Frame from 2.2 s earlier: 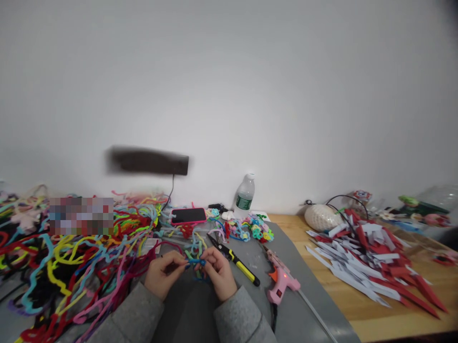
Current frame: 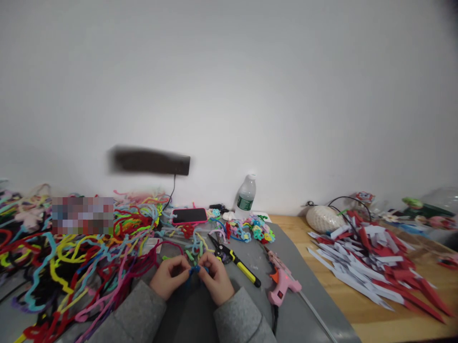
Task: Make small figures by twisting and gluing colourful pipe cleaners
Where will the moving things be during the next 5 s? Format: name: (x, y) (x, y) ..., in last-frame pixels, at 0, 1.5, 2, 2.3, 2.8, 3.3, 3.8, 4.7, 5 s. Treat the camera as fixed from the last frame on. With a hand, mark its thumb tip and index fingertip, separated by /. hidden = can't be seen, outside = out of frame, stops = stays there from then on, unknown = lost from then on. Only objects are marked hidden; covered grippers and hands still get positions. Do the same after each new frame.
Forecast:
left hand: (195, 269)/(189, 276) (193, 267)/(191, 264) (190, 266)/(191, 269) (195, 272)/(193, 275) (193, 272)/(193, 274) (194, 269)/(194, 272) (195, 281)/(194, 279) (195, 269)/(195, 270) (197, 269)/(194, 271)
right hand: (197, 266)/(200, 270) (199, 261)/(197, 265) (201, 261)/(200, 260) (201, 261)/(202, 262) (196, 267)/(198, 265) stops

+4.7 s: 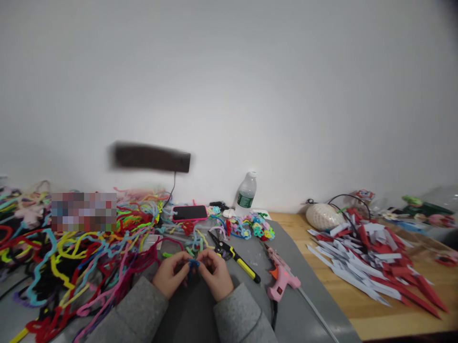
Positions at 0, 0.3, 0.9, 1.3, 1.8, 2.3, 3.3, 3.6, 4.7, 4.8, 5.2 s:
left hand: (195, 265)/(195, 266) (197, 266)/(195, 267) (193, 263)/(197, 264) (191, 261)/(195, 260) (190, 260)/(194, 258) (188, 258)/(187, 258) (190, 263)/(190, 261) (190, 264)/(190, 263) (190, 261)/(190, 257) (190, 261)/(190, 257) (189, 262)/(191, 253)

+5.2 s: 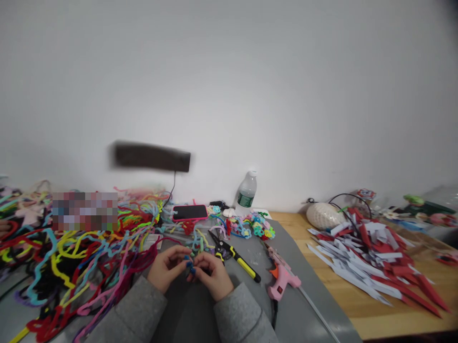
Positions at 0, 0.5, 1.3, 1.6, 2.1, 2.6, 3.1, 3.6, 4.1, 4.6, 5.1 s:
blue pipe cleaner: (190, 266) (199, 256) (208, 247) (210, 246) (204, 250) (192, 259) (171, 245) stops
lime green pipe cleaner: (180, 263) (180, 263) (180, 263) (180, 263) (180, 263) (180, 263) (180, 263) (180, 263) (180, 263) (178, 268) (214, 242)
left hand: (189, 262)/(191, 253) (178, 251)/(181, 242) (178, 266)/(192, 250) (181, 268)/(193, 254) (184, 266)/(191, 261) (188, 260)/(192, 257) (169, 246)/(169, 242) (172, 247)/(171, 232) (173, 248)/(174, 238) (168, 246)/(170, 239) (191, 277)/(199, 267)
right hand: (190, 268)/(193, 268) (200, 259)/(202, 262) (209, 252)/(210, 255) (211, 251)/(212, 254) (204, 254)/(206, 259) (193, 264)/(196, 267) (210, 252)/(207, 251) (189, 281)/(178, 275) (193, 271)/(185, 263) (188, 277)/(180, 274) (216, 250)/(214, 241)

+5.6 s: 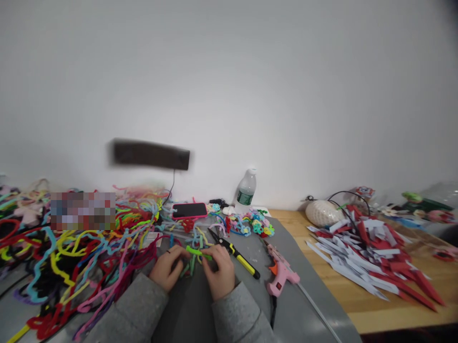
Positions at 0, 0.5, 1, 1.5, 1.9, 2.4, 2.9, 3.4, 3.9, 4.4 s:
lime green pipe cleaner: (195, 252) (193, 259) (197, 253) (191, 261) (190, 267) (191, 268) (200, 261) (200, 258) (188, 253) (198, 244)
left hand: (181, 263)/(189, 261) (185, 272)/(188, 258) (182, 270)/(185, 259) (181, 260)/(182, 257) (183, 257)/(184, 256) (183, 258)/(185, 257) (191, 261)/(188, 260) (188, 257)/(188, 260) (173, 244)/(174, 247) (167, 242)/(165, 241)
right hand: (205, 258)/(200, 256) (208, 265)/(202, 265) (208, 263)/(203, 265) (207, 264)/(199, 262) (205, 269)/(202, 272) (204, 269)/(201, 273) (206, 262)/(200, 256) (200, 259)/(198, 257) (205, 252)/(202, 252) (223, 245)/(220, 242)

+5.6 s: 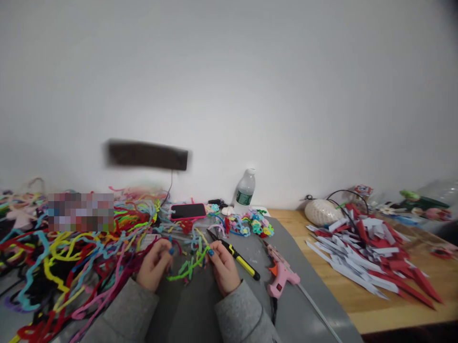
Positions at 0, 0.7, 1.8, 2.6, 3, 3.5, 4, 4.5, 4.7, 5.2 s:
lime green pipe cleaner: (189, 271) (189, 270) (182, 261) (185, 311) (188, 297) (185, 307) (183, 314) (188, 331) stops
left hand: (172, 250)/(170, 251) (169, 245)/(176, 256) (129, 241)/(133, 244) (184, 258)/(180, 257) (169, 254)/(172, 251) (180, 255)/(176, 238) (176, 251)/(186, 244) (189, 256)/(194, 253) stops
right hand: (211, 250)/(209, 254) (215, 249)/(220, 238) (220, 248)/(221, 244) (203, 261)/(202, 255) (210, 255)/(208, 254) (204, 258)/(205, 255) (197, 264)/(200, 263) (190, 275)/(185, 278) (189, 277)/(184, 280) (190, 277)/(190, 281)

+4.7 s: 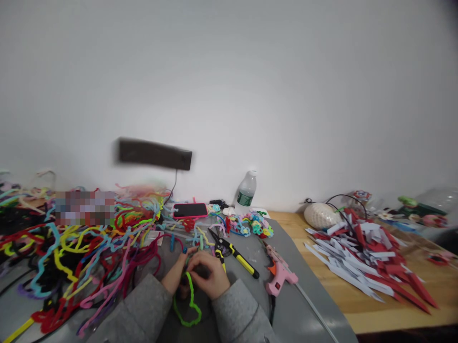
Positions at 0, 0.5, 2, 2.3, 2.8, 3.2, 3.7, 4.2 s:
lime green pipe cleaner: (190, 323) (191, 325) (211, 283) (207, 267) (200, 257) (211, 254) (211, 268) (210, 271)
left hand: (190, 252)/(197, 249) (193, 253)/(198, 250) (194, 262)/(189, 268) (193, 260)/(190, 263) (190, 254)/(184, 262) (196, 263)/(187, 273) (202, 287)/(192, 293) (201, 291)/(193, 298)
right hand: (191, 272)/(187, 274) (193, 272)/(193, 275) (196, 260)/(192, 261) (198, 257)/(191, 258) (216, 248)/(210, 255) (230, 245)/(227, 240) (227, 246)/(227, 245) (225, 246)/(226, 243)

